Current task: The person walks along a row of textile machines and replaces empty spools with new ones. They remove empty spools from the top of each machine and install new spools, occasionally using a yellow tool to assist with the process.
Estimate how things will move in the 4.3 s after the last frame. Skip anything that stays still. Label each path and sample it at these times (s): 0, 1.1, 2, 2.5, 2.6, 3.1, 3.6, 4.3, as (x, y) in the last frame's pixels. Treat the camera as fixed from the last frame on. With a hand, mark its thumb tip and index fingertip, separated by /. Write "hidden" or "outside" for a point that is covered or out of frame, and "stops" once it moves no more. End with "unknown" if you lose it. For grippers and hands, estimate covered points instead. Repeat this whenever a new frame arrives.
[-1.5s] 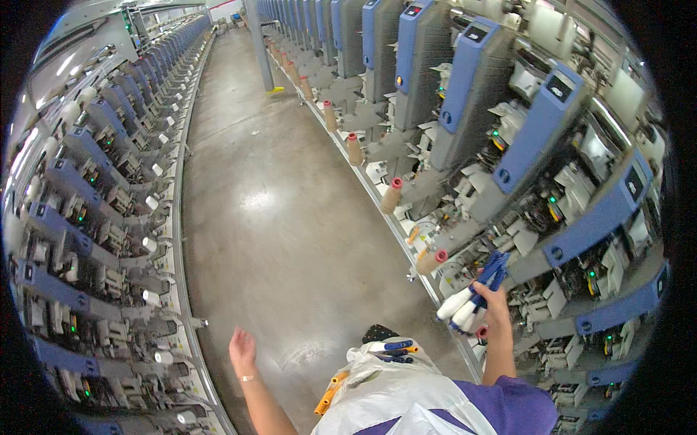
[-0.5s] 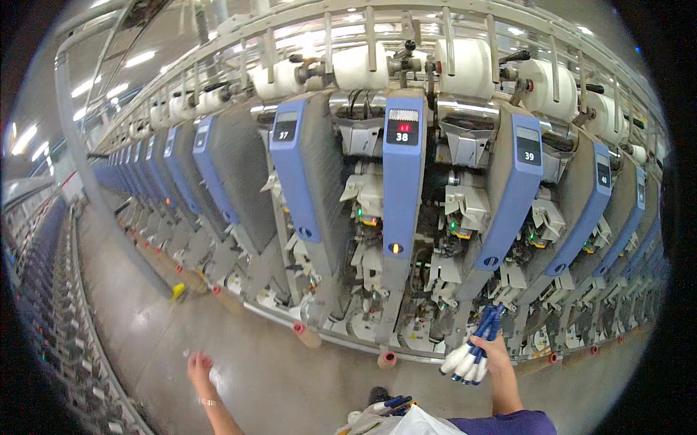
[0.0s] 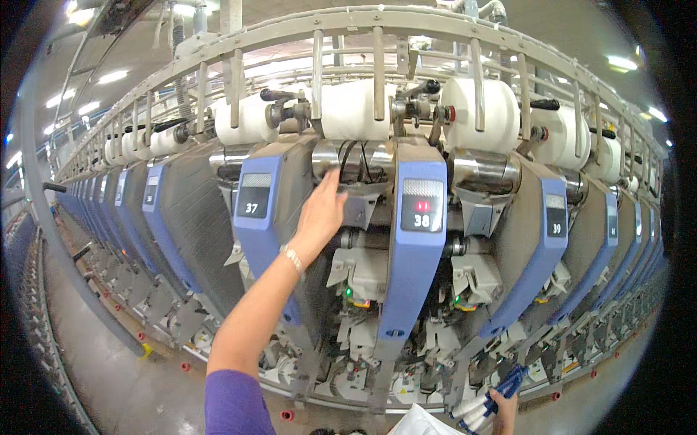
bunch of blue bobbins with white yarn: (492, 399) outside outside outside outside outside outside outside
left hand: (341, 196)/(332, 171) (355, 96)/(342, 80) (382, 129)/(377, 108) (375, 135)/(373, 134) (372, 184)/(371, 186) (366, 139)/(367, 122) (371, 112)/(372, 108) (384, 349)/(394, 350)
right hand: (493, 392)/(501, 385) outside outside outside outside outside outside outside

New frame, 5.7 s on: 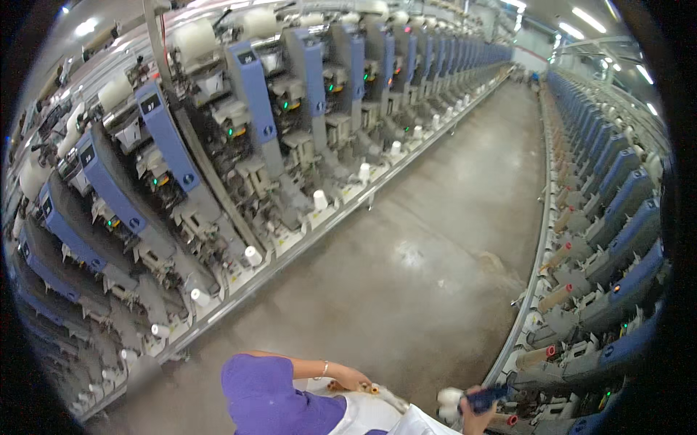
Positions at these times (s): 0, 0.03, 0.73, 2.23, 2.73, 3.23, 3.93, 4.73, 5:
bunch of blue bobbins with white yarn: (475, 400) (474, 387) (462, 250) (469, 163) (458, 143) (448, 135) (459, 125) (416, 105) (403, 112)
bunch of orange and blue bobbins: (368, 387) (368, 386) (414, 278) (453, 186) (445, 158) (439, 148) (455, 120) (430, 123) (432, 128)
left hand: (363, 389)/(377, 386) (362, 386)/(375, 383) (422, 279)/(422, 272) (454, 186)/(457, 184) (441, 157)/(445, 155) (435, 145)/(438, 144) (463, 120)/(460, 117) (436, 121)/(430, 121) (440, 126)/(434, 128)
right hand: (463, 406)/(484, 391) (460, 393)/(479, 378) (455, 258)/(457, 245) (468, 166)/(465, 162) (455, 144)/(454, 142) (450, 138)/(446, 132) (461, 125)/(457, 124) (412, 104)/(411, 103) (400, 113)/(399, 111)

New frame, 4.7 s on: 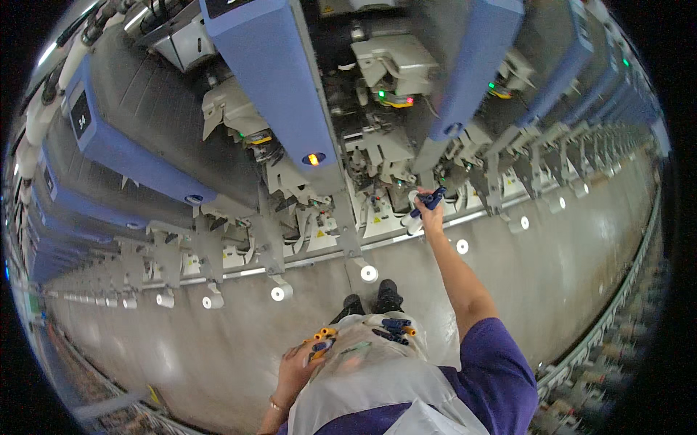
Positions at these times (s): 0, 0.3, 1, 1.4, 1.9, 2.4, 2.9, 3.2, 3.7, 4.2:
bunch of blue bobbins with white yarn: (425, 209) (408, 185) (326, 302) (249, 332) (259, 338) (286, 343) (311, 290) (393, 295) (370, 308) (329, 306)
bunch of orange and blue bobbins: (321, 343) (322, 348) (313, 329) (299, 322) (282, 313) (306, 312) (295, 321) (295, 319) (295, 313) (287, 316)
left hand: (325, 360)/(320, 343) (329, 368)/(315, 359) (307, 336)/(304, 326) (264, 341)/(263, 330) (284, 338)/(287, 331) (289, 340)/(292, 326) (287, 346)/(292, 333) (281, 345)/(289, 334) (282, 334)/(286, 323) (271, 336)/(275, 323)
right hand: (416, 200)/(421, 194) (401, 183)/(402, 177) (331, 321)/(316, 315) (253, 347)/(243, 332) (262, 350)/(252, 341) (293, 351)/(278, 349) (295, 302)/(295, 286) (369, 286)/(376, 279) (349, 316)/(362, 322) (320, 311)/(326, 311)

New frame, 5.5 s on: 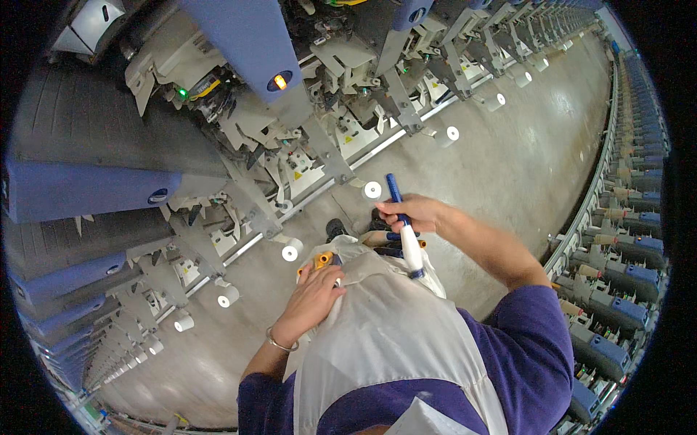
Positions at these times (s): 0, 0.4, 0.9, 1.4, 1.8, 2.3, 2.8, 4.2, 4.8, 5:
bunch of orange and blue bobbins: (320, 264) (316, 266) (312, 266) (312, 235) (311, 213) stops
left hand: (343, 292)/(341, 277) (336, 294)/(332, 275) (321, 281)/(321, 259) (311, 287)/(312, 266) (282, 253)/(282, 231) unknown
right hand: (377, 206)/(380, 212) (411, 258)/(409, 247) (354, 259)/(350, 251) (359, 264)/(357, 253) (385, 166)/(387, 162) (343, 130)/(336, 125) unknown

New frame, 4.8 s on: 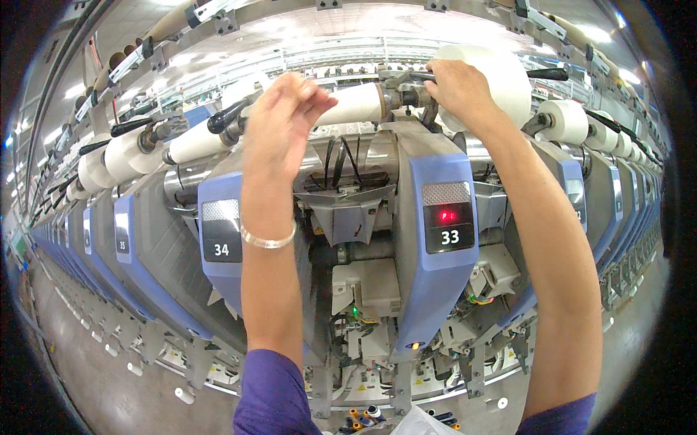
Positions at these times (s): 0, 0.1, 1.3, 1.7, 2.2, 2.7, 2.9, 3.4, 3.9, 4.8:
black cradle lever handle: (425, 77) (426, 79) (429, 93) (431, 90) (427, 84) (426, 81) (427, 82) (426, 85) (426, 83) (428, 92)
left hand: (300, 83)/(301, 95) (225, 143)/(243, 165) (402, 111)/(385, 94) (325, 131)/(314, 114) (323, 103)/(320, 104) (313, 94)/(313, 96) (331, 113)/(322, 99) (328, 103)/(318, 102) (328, 110)/(322, 113) unknown
right hand: (430, 84)/(435, 75) (431, 86)/(434, 74) (438, 103)/(442, 94) (438, 102)/(440, 85) (434, 91)/(440, 83) (433, 90)/(436, 76) (433, 90)/(437, 77) (432, 95)/(436, 79) (432, 91)/(437, 78) (434, 103)/(438, 87)

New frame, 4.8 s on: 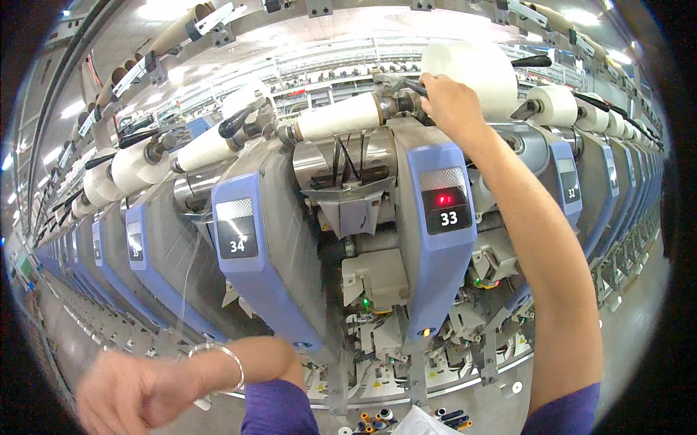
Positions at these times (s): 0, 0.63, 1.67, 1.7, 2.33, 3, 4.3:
black cradle lever handle: (419, 89) (436, 92) hidden hidden hidden hidden hidden
left hand: (103, 430)/outside (346, 377)/(342, 378) unknown
right hand: (425, 99)/(427, 83) (422, 336)/(433, 337) unknown

